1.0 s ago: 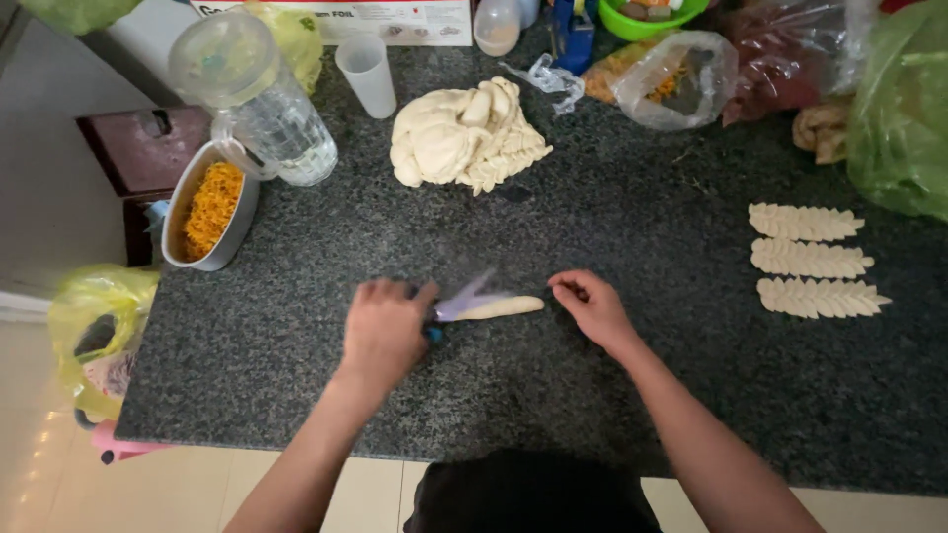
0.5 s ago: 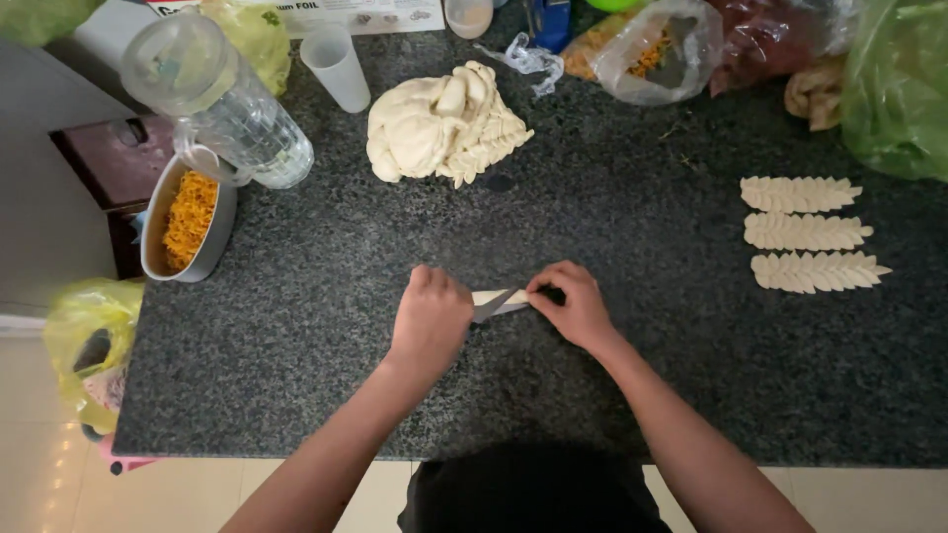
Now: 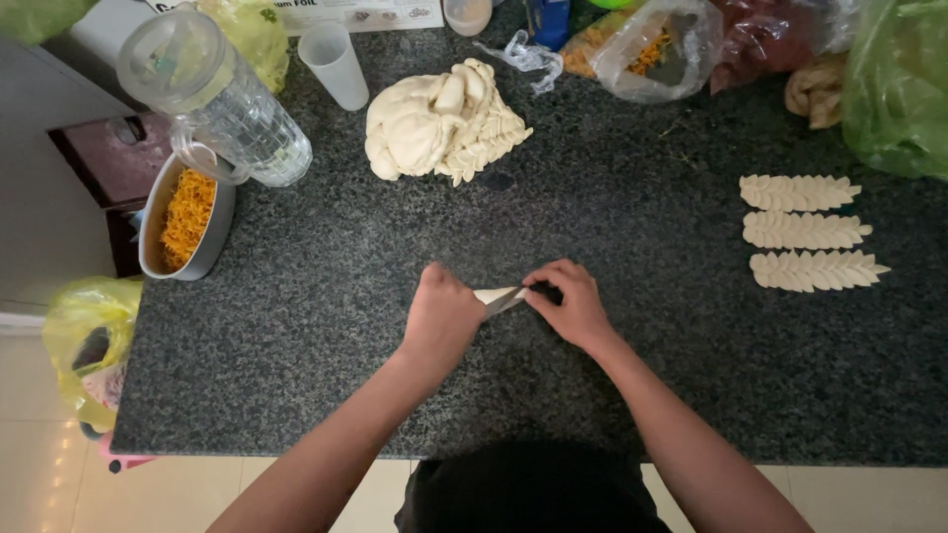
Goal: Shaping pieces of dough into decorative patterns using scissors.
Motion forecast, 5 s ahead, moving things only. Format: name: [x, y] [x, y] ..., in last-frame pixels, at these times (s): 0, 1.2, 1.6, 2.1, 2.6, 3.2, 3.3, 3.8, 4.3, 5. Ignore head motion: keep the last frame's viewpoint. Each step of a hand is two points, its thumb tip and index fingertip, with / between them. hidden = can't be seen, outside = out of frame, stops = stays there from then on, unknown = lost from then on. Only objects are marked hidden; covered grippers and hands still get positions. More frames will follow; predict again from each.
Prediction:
blue-handled scissors: [486, 309] [471, 324] [463, 322] [464, 322] [474, 310] [482, 305] [485, 305] [474, 314] [456, 317] [454, 323]
left hand: [454, 304]/[455, 311] [435, 323]/[443, 334] [428, 323]/[435, 331] [430, 322]/[435, 329] [456, 298]/[448, 297] [454, 300]/[451, 304] [454, 301]/[450, 309] [439, 318]/[446, 329] [422, 317]/[428, 329] [416, 327]/[422, 332]
right hand: [527, 290]/[526, 284] [537, 281]/[548, 286] [549, 295]/[540, 275] [544, 305]/[539, 279] [536, 293]/[523, 292] [534, 293]/[524, 291] [530, 296]/[523, 291] [532, 285]/[534, 278] [525, 306]/[521, 278] [527, 310]/[529, 274]

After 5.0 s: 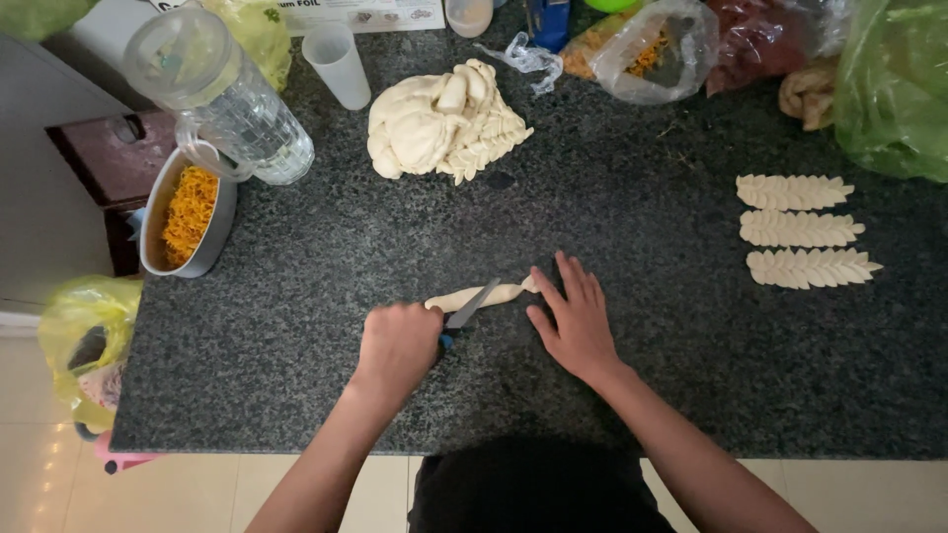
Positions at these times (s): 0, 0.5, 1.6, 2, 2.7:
blue-handled scissors: [456, 320] [469, 311] [479, 311] [484, 315] [489, 319]
left hand: [418, 324]/[424, 329] [452, 298]/[447, 295] [445, 315]/[449, 325] [447, 318]/[454, 328] [457, 322]/[453, 330]
right hand: [529, 306]/[530, 271] [533, 294]/[522, 283] [530, 289]/[534, 284] [532, 294]/[541, 296] [536, 296]/[553, 299]

